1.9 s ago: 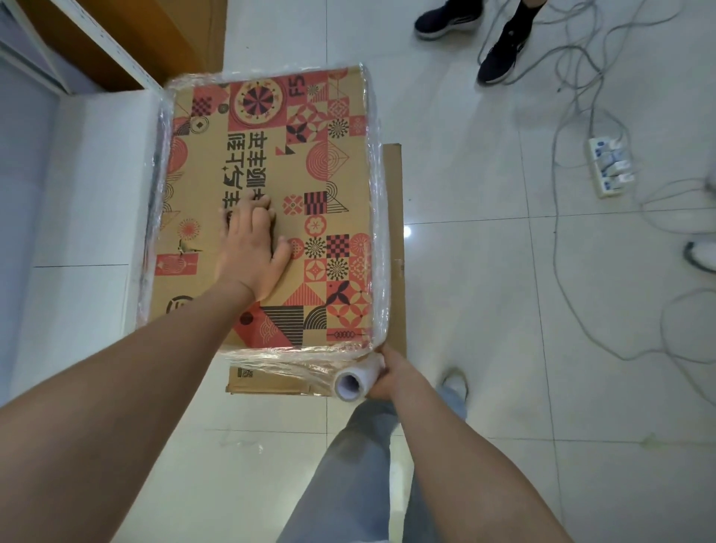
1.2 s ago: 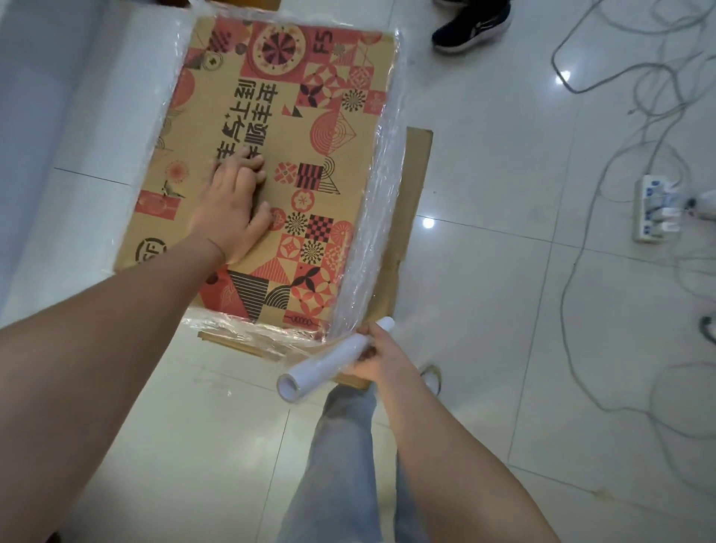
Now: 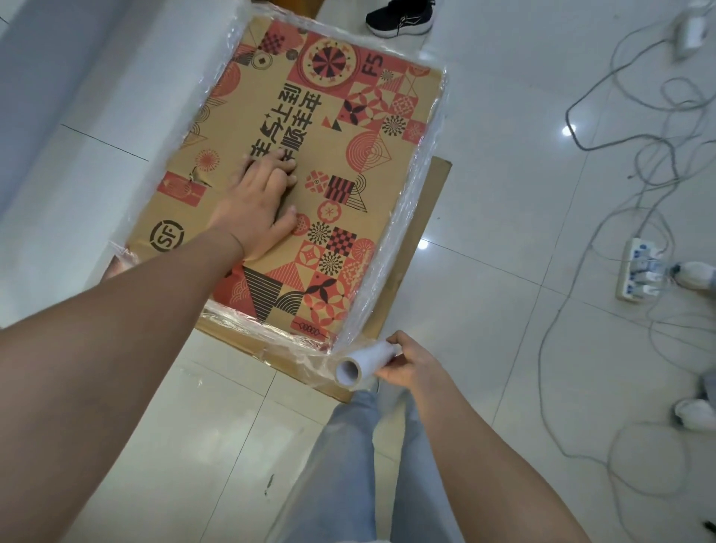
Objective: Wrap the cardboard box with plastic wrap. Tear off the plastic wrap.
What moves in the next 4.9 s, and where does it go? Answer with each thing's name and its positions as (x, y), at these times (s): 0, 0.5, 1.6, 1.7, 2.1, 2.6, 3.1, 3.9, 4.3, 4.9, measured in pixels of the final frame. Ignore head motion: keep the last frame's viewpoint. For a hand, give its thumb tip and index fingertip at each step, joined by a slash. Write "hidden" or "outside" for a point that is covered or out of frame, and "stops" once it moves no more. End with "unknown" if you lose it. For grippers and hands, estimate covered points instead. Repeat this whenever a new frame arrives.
roll of plastic wrap: (368, 362) (368, 359) (385, 353) (386, 353) (388, 340) (388, 321) (407, 326) (535, 314) (532, 313) (496, 350)
left hand: (293, 207)/(281, 188) (292, 205)/(280, 184) (292, 203)/(280, 185) (292, 203)/(280, 184) (290, 204)/(280, 186) (291, 204)/(284, 183) (294, 200)/(284, 181) (299, 199)/(286, 176) (427, 291)/(428, 303) (508, 330)/(518, 325)
right hand: (379, 346)/(377, 345) (372, 339)/(366, 342) (384, 320)/(387, 330) (386, 319)/(388, 328) (385, 312)/(386, 317) (391, 291)/(392, 297) (406, 291)/(405, 298) (474, 280)/(473, 290) (491, 281)/(466, 287) (438, 317)/(450, 323)

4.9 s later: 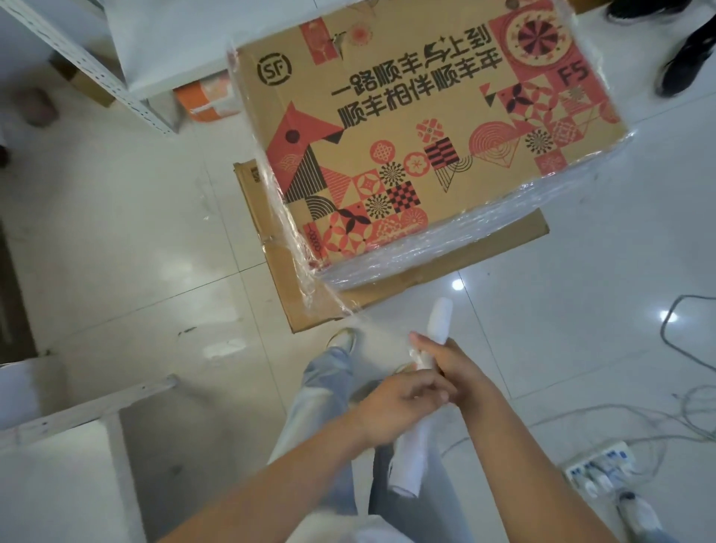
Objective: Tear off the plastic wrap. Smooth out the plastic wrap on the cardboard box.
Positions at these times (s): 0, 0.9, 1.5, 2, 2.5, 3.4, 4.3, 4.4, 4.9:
roll of plastic wrap: (423, 397) (506, 311) (374, 120) (371, 130) (363, 125) (358, 127) (356, 136) stops
left hand: (447, 392)/(459, 396) (321, 254)/(347, 243) (278, 240)/(315, 226) (302, 256)/(338, 247) (243, 221)/(273, 213) (256, 289)/(260, 278) (304, 305)/(337, 295) (289, 284)/(325, 279) (309, 267)/(348, 244)
right hand: (407, 333)/(412, 347) (499, 277)/(519, 274) (318, 114)/(330, 71) (318, 127)/(330, 82) (320, 130)/(337, 83) (320, 133)/(330, 82) (315, 141)/(321, 86) (317, 140)/(323, 87) (315, 137)/(319, 80)

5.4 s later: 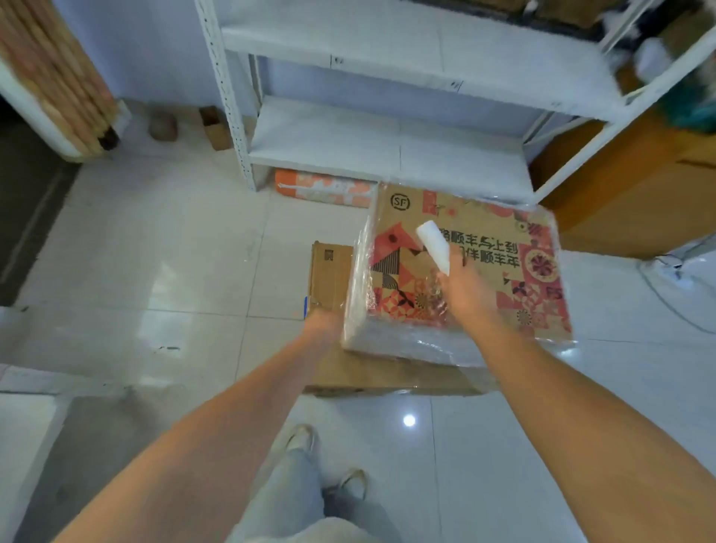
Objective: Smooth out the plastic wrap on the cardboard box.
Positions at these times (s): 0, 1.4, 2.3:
roll of plastic wrap: (456, 271) (320, 273) (338, 315)
left hand: (338, 315)/(337, 323) (321, 249)/(328, 262) (343, 311)/(329, 301)
right hand: (440, 271)/(455, 246) (329, 224)/(336, 223) (449, 209)/(450, 197)

